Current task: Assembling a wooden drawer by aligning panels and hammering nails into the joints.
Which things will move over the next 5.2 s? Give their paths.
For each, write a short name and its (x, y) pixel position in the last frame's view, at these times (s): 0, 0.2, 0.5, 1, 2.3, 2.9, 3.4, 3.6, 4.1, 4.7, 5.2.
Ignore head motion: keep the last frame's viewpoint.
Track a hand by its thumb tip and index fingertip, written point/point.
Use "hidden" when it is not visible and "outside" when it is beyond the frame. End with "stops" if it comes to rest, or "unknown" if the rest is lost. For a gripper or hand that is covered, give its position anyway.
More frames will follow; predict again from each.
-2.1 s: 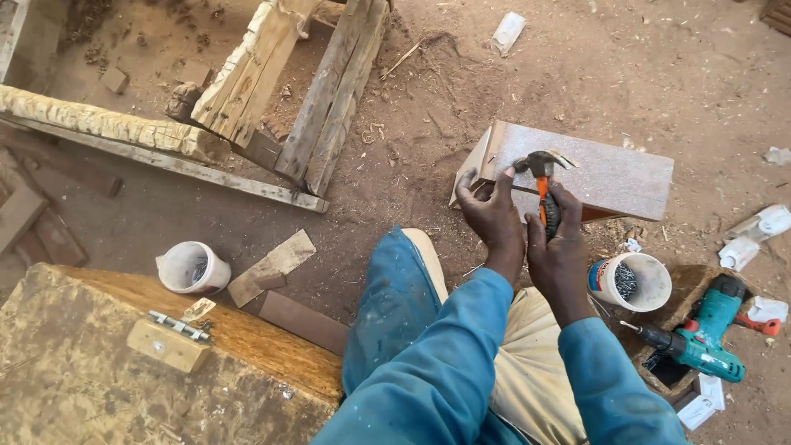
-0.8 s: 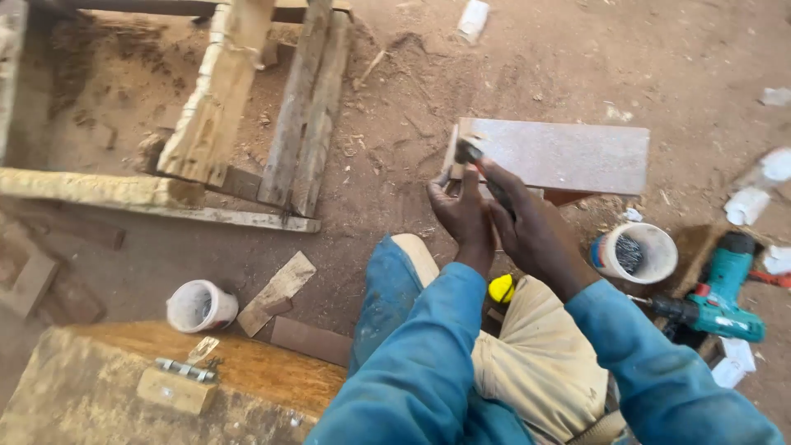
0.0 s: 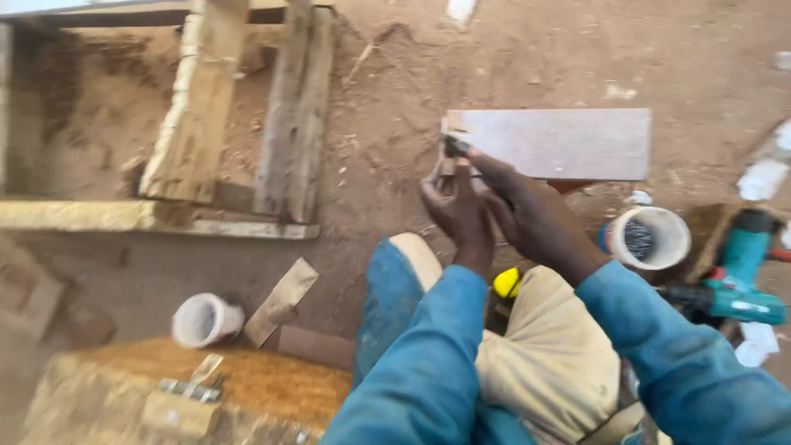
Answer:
claw hammer with orange and black handle: (462, 148) (525, 136) (483, 130) (523, 176) (456, 150) (489, 172) (472, 158) (538, 139) (480, 178) (602, 244) (553, 246)
wooden drawer frame: (550, 147) (577, 153) (555, 154) (562, 166) (555, 162) (549, 166) (545, 159) (519, 167) (542, 163) (515, 186) (519, 167)
left hand: (468, 173)/(446, 179) (469, 171)/(452, 173) (470, 170)/(446, 175) (470, 172)/(444, 178) (470, 169)/(449, 174) (472, 172)/(448, 180) (475, 171)/(450, 177) (470, 184)/(447, 183) (475, 179)/(450, 184) (459, 206)/(449, 194) (424, 179)/(432, 180)
right hand: (483, 208)/(480, 169) (512, 200)/(523, 166) (495, 196)/(493, 149) (508, 208)/(507, 169) (491, 191)/(476, 151) (515, 203)/(511, 183) (501, 197)/(490, 162) (514, 199)/(520, 163) (500, 216)/(486, 186) (586, 278)/(589, 254) (572, 232)/(559, 226)

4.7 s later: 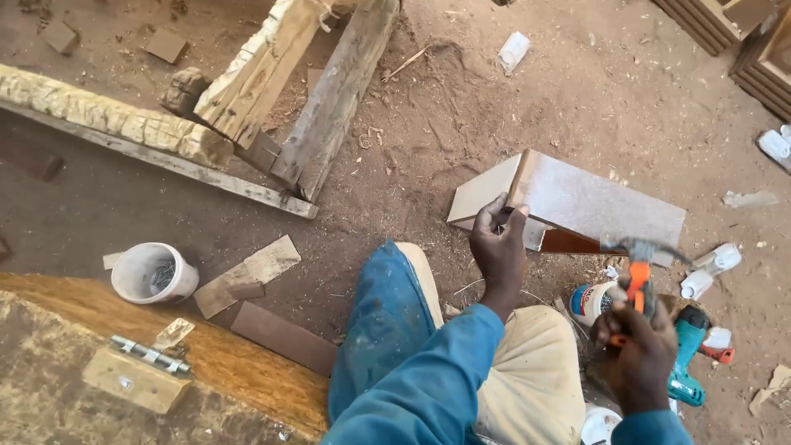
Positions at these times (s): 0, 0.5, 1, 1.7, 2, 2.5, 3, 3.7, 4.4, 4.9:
claw hammer with orange and black handle: (639, 278) (570, 271) (602, 245) (611, 208) (612, 201) (616, 197) (620, 204) (626, 413) (590, 429) (584, 419)
wooden drawer frame: (575, 208) (571, 193) (581, 205) (576, 171) (575, 168) (581, 164) (582, 163) (593, 185) stops
left hand: (520, 211)/(503, 198) (478, 177)/(479, 181) (504, 142)/(509, 165) (513, 138)/(521, 140) (516, 142)/(523, 142) (523, 141)/(529, 141) (522, 136)/(527, 133) (494, 345)/(501, 329) outside unknown
right hand: (618, 305)/(621, 284) (594, 263)/(578, 254) (622, 230)/(616, 229) (630, 185)/(625, 186) (630, 176)/(626, 181) (630, 172)/(618, 174) (634, 168)/(616, 177) outside/(634, 407) outside/(547, 440) unknown

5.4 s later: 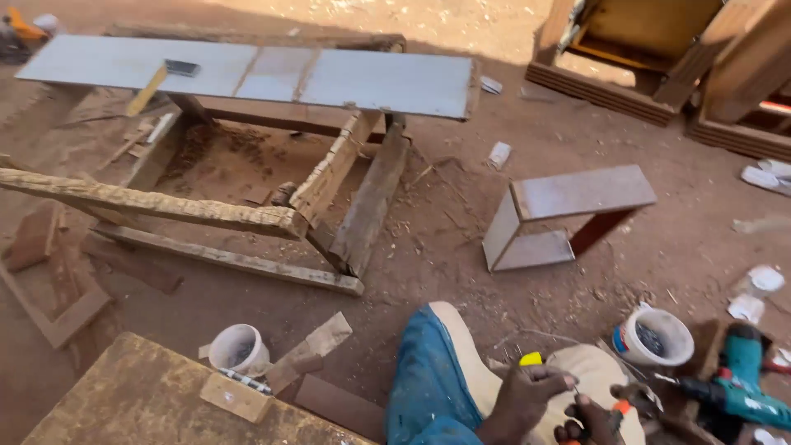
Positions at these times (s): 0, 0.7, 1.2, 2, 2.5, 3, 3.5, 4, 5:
claw hammer with orange and black handle: (618, 410) (631, 426) (593, 368) (572, 227) (551, 179) (560, 181) (542, 186) (565, 194) (565, 208)
wooden drawer frame: (566, 215) (586, 221) (581, 215) (571, 216) (548, 226) (556, 220) (585, 211) (575, 216) (576, 224)
left hand: (556, 378)/(561, 383) (516, 209)/(521, 205) (521, 195)/(524, 192) (519, 198)/(523, 196) (518, 202)/(521, 198) (522, 202)/(525, 198) (522, 201)/(525, 198) (519, 200)/(524, 196) (534, 208)/(522, 204)
right hand: (581, 398)/(571, 404) (605, 438)/outside (579, 382)/(587, 383) (572, 250)/(588, 224) (551, 205)/(560, 177) (553, 210)/(562, 188) (545, 210)/(548, 188) (557, 211)/(568, 192) (558, 227)/(567, 206)

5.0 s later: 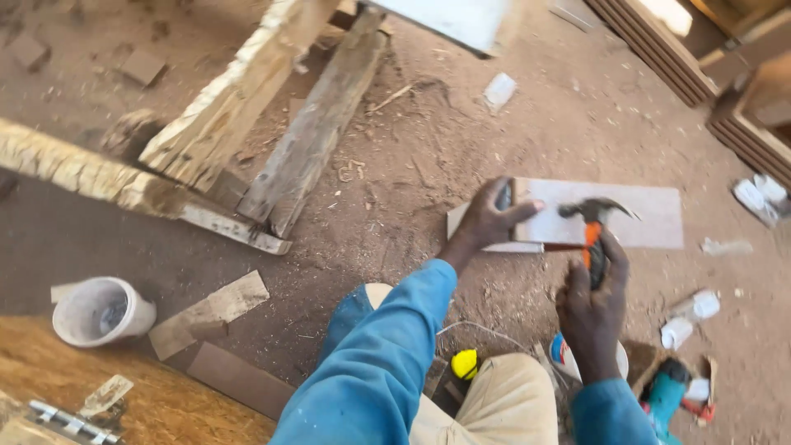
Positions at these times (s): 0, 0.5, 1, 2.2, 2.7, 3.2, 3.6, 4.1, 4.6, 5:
claw hammer with orange and black handle: (593, 235) (564, 204) (587, 188) (615, 207) (552, 219) (579, 279) (508, 319) (512, 343) stops
wooden drawer frame: (575, 216) (604, 215) (596, 228) (559, 215) (573, 239) (583, 219) (561, 246) (545, 255) (555, 254) (566, 251)
left hand: (543, 206)/(523, 181) (542, 208)/(522, 189) (542, 208)/(511, 181) (528, 213)/(512, 198) (517, 221)/(506, 203) (521, 201)/(507, 184) (500, 213)/(495, 204) (484, 219)/(474, 229) (525, 191)/(506, 202) (648, 331)/(659, 257)
right hand: (572, 260)/(598, 230) (560, 240)/(576, 201) (581, 230)/(616, 186) (567, 246)/(595, 221) (538, 252)/(565, 217) (564, 308)/(570, 294) (518, 323)/(527, 313) (596, 273)/(612, 249) (581, 306)/(599, 277) (582, 290)/(605, 267)

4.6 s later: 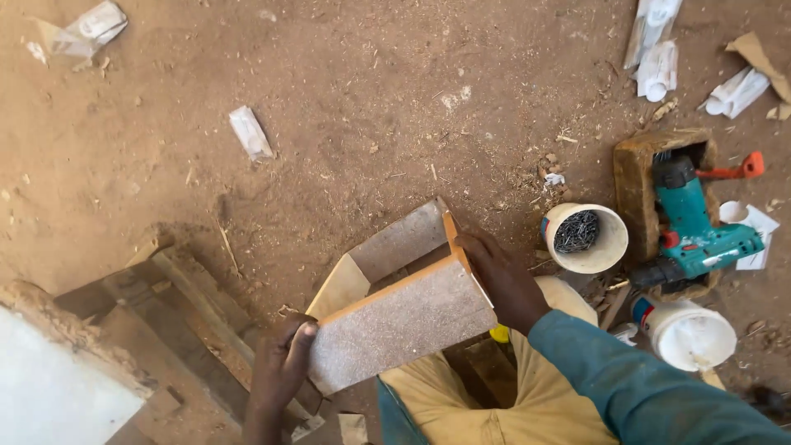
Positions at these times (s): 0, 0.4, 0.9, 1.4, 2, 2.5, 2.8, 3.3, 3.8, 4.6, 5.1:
wooden drawer frame: (398, 303) (390, 307) (389, 312) (378, 330) (363, 338) (370, 343) (366, 334) (365, 338) (366, 332) (359, 351) (359, 351)
left hand: (310, 331)/(318, 338) (488, 364)/(425, 292) (495, 341)/(430, 278) (491, 336)/(428, 289) (484, 334)/(429, 284) (488, 338)/(429, 282) (484, 337)/(425, 280) (481, 340)/(420, 283) (483, 337)/(422, 280) (430, 303)/(368, 266) (433, 300)/(395, 249)
right hand: (480, 275)/(458, 248) (456, 283)/(447, 244) (467, 312)/(457, 258) (461, 312)/(454, 266) (458, 313)/(446, 276) (474, 317)/(474, 310) (468, 312)/(457, 277) (464, 313)/(452, 276) (464, 314)/(451, 273) (469, 342)/(460, 322) (412, 304)/(414, 289)

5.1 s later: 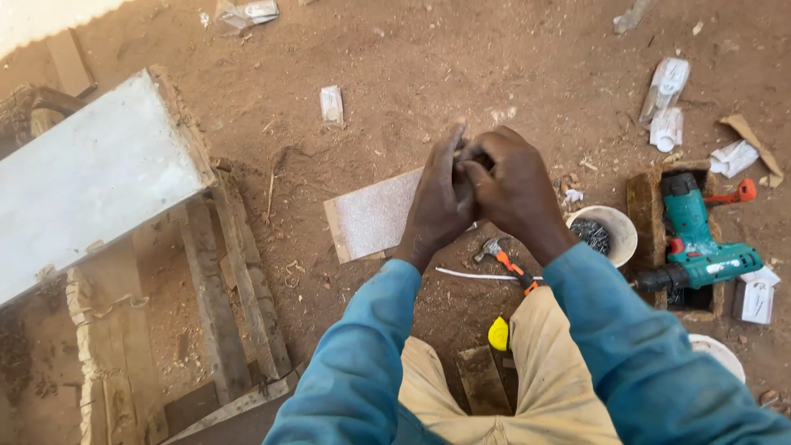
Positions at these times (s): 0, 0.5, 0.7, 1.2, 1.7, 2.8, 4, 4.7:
claw hammer with orange and black handle: (506, 260) (506, 260) (506, 260) (506, 260) (506, 260) (506, 260) (500, 266) (548, 248)
wooden drawer frame: (395, 214) (395, 214) (395, 214) (407, 218) (415, 203) (431, 212) stops
left hand: (478, 184)/(461, 132) (479, 169)/(486, 162) (475, 167)/(481, 157) (495, 162)/(494, 156) (503, 176)/(504, 169) (502, 185)/(510, 185) (503, 193)/(503, 193) (505, 193)/(509, 197)
right hand: (464, 170)/(469, 161) (490, 179)/(488, 172) (503, 183)/(525, 163) (499, 186)/(522, 182) (499, 182)/(514, 183) (593, 262)/(590, 256) (510, 285)/(517, 271) (543, 264)/(552, 259)

